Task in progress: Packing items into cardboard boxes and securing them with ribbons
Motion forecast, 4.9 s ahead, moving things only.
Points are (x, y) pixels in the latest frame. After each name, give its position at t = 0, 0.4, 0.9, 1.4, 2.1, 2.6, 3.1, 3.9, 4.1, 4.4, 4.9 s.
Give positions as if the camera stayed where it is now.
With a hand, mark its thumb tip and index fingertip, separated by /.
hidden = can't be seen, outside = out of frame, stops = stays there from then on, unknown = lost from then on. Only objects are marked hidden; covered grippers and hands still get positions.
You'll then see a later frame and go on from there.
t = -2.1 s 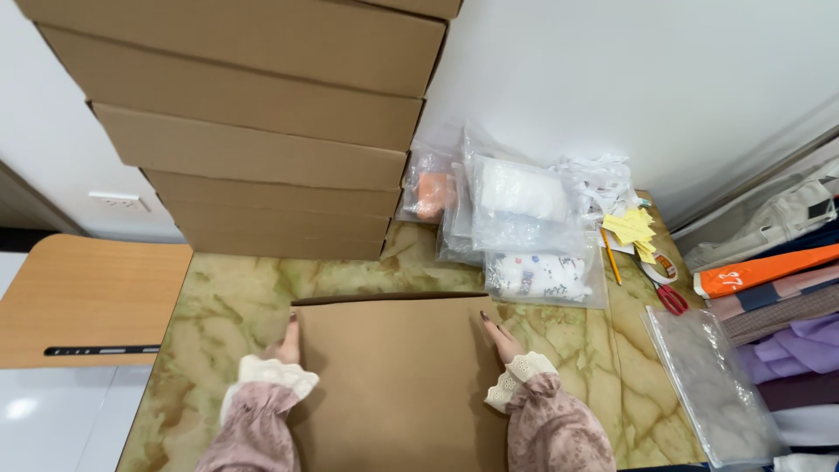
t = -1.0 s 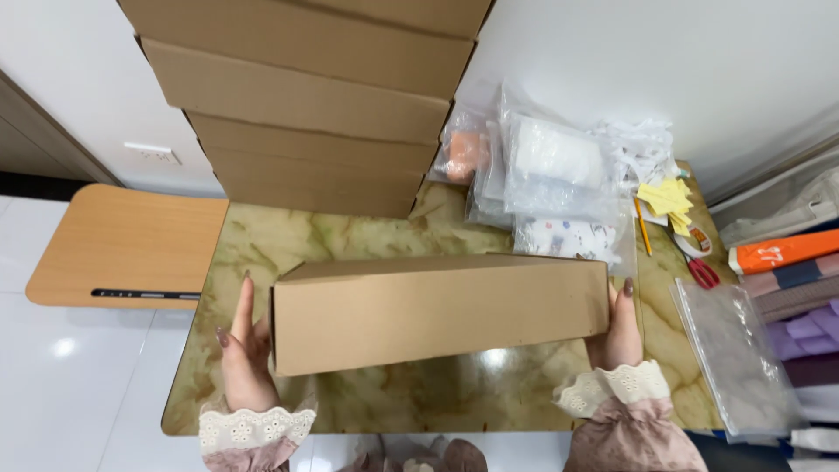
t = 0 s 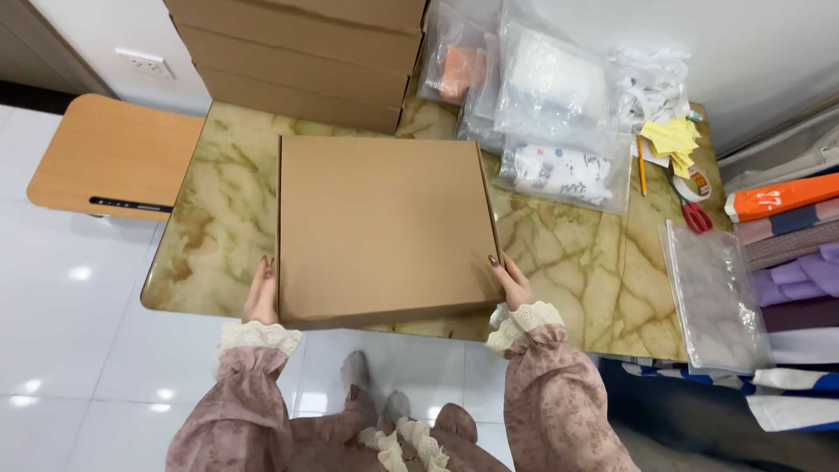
brown cardboard mailer box: (387, 229) (390, 225) (391, 247) (398, 249) (380, 190) (355, 141) stops
light blue cloth in clear plastic bag: hidden hidden hidden (376, 228) (376, 228) (376, 228) (362, 226) (378, 227) (480, 232) (594, 189) (564, 140)
left hand: (261, 268)/(259, 260) (291, 298)/(280, 300) (301, 353)/(276, 313) (216, 249)/(227, 289) (242, 124)/(230, 145) (212, 38)/outside (312, 210)/(272, 202) unknown
right hand: (488, 261)/(502, 253) (487, 277)/(504, 286) (501, 299)/(507, 309) (609, 232)/(571, 238) (525, 145)/(542, 156) (499, 90)/(540, 43) (408, 198)/(445, 187) (459, 216)/(481, 206) (566, 237)/(574, 222) (659, 187)/(665, 187) (608, 136)/(656, 127)

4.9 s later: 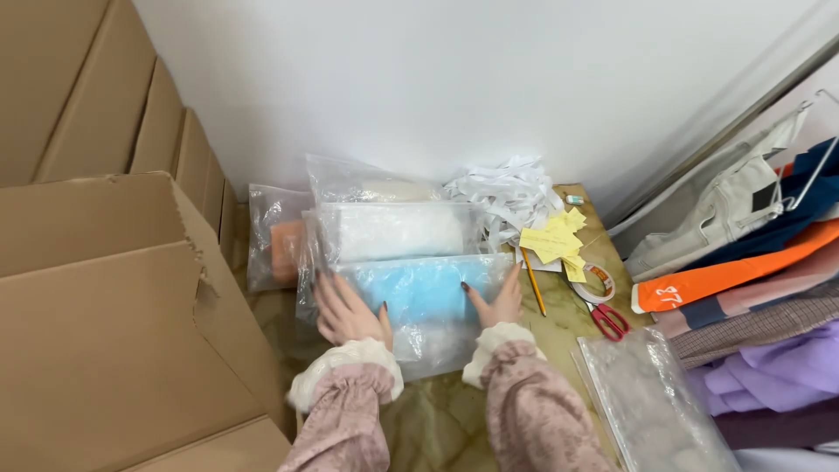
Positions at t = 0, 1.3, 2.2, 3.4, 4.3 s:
brown cardboard mailer box: (131, 393) (131, 393) outside outside outside
left hand: (383, 306)/(339, 273) outside outside outside outside
right hand: (467, 288)/(518, 263) (341, 349)/(354, 286) outside outside outside

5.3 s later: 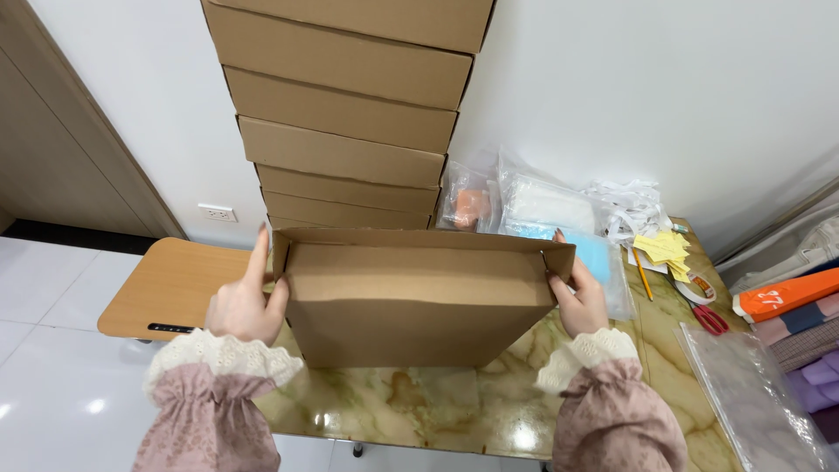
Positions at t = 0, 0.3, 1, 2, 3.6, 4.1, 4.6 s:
brown cardboard mailer box: (417, 299) (417, 299) (414, 357) (390, 350) outside outside (165, 450)
left hand: (281, 283)/(265, 229) (291, 251)/(289, 221) (276, 372)/(249, 324) (351, 363)/(330, 331) outside outside outside
right hand: (551, 273)/(549, 246) (559, 273)/(538, 258) (542, 373)/(570, 314) (434, 352)/(448, 322) unknown

